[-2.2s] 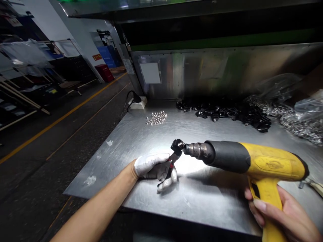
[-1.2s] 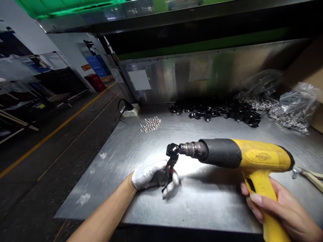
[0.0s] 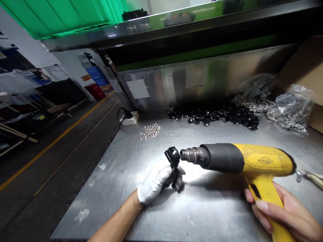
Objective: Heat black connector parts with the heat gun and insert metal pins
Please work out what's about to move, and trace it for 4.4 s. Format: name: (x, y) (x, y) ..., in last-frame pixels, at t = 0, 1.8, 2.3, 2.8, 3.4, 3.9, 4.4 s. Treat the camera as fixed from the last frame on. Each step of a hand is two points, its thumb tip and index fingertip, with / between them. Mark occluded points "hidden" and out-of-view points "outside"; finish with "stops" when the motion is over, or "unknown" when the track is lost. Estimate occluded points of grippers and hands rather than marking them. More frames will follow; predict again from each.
red and black pliers: (174, 171) (157, 165) (159, 165) (159, 165) (157, 164) stops
black connector part: (172, 155) (168, 169) (170, 168) (171, 168) (172, 166) stops
left hand: (171, 166)/(184, 175) (168, 165)/(159, 164) (167, 166)/(159, 162) (167, 166)/(159, 163) (163, 158)/(155, 163) stops

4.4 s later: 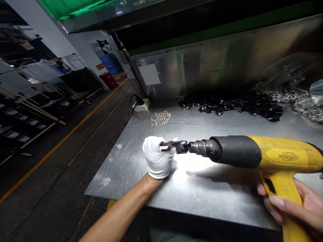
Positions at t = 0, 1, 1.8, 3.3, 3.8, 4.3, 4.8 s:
yellow heat gun: (271, 155) (270, 154) (268, 152) (159, 136) (145, 136) (128, 135) (128, 135)
red and black pliers: (166, 145) (167, 145) (168, 144) outside (140, 197) (172, 169) (201, 173)
black connector part: (182, 147) (182, 146) (182, 146) (84, 215) (138, 176) (172, 152) (206, 157)
metal hex key: hidden hidden hidden hidden (288, 156) (279, 142) (252, 137)
left hand: (172, 141)/(164, 145) (172, 141)/(165, 145) (172, 144)/(167, 145) outside/(108, 226) unknown
right hand: (268, 193)/(264, 191) (268, 191)/(264, 188) (267, 190)/(262, 188) (142, 160)/(146, 165) unknown

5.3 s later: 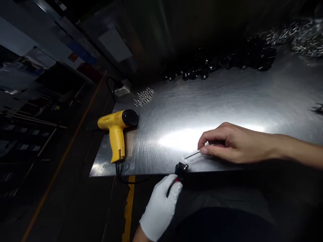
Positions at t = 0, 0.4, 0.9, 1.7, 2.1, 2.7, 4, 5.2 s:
red and black pliers: (175, 181) (168, 184) (160, 177) (167, 137) (170, 135) (172, 133) (172, 143) (174, 151)
black connector part: (181, 169) (176, 173) (176, 178) (177, 141) (179, 134) (183, 131) (183, 152) (183, 148)
metal hex key: (196, 153) (193, 159) (198, 163) (200, 135) (202, 130) (205, 127) (204, 144) (208, 139)
left hand: (179, 181)/(183, 184) (175, 182)/(178, 185) (168, 181)/(166, 173) (174, 141)/(168, 141) (175, 136)/(169, 139) (177, 134)/(171, 138) (179, 148)/(174, 140) (189, 147)/(188, 155)
right hand: (204, 152)/(202, 155) (200, 157)/(200, 162) (208, 159)/(205, 164) (213, 135)/(208, 138) (213, 131)/(212, 136) (215, 128)/(209, 133) (213, 144)/(210, 152) (209, 142)/(208, 148)

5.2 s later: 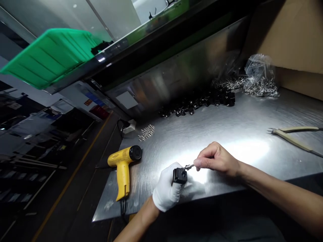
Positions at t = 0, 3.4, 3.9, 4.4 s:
red and black pliers: (173, 179) hidden (176, 132) (175, 133)
metal hex key: (193, 165) (228, 140) (224, 141) (224, 141)
right hand: (194, 168)/(196, 173) (232, 140)/(234, 141) (192, 107)/(192, 101) (193, 117)/(193, 111)

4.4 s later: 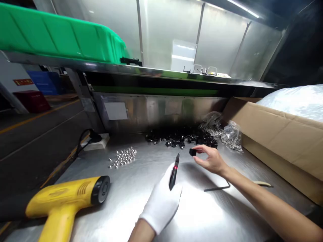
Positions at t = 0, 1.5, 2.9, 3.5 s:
red and black pliers: (175, 169) (183, 178) (183, 181) (184, 182)
black connector part: (193, 152) (196, 172) (195, 174) (194, 176)
left hand: (178, 186)/(178, 164) (178, 194)/(179, 185) (181, 192)/(176, 187) (181, 193)/(177, 196)
right hand: (193, 155)/(193, 149) (197, 179)/(192, 168) (196, 181)/(191, 170) (196, 184)/(192, 172)

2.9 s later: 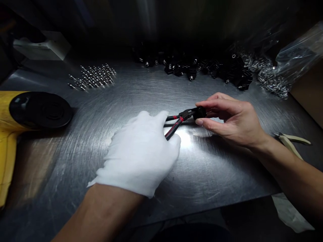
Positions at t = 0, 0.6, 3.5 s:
yellow heat gun: (11, 116) (11, 116) (173, 103)
left hand: (171, 133)/(166, 126) (172, 134)/(166, 136) unknown
right hand: (199, 123)/(195, 106) (198, 127)/(196, 109) (177, 151)/(166, 159)

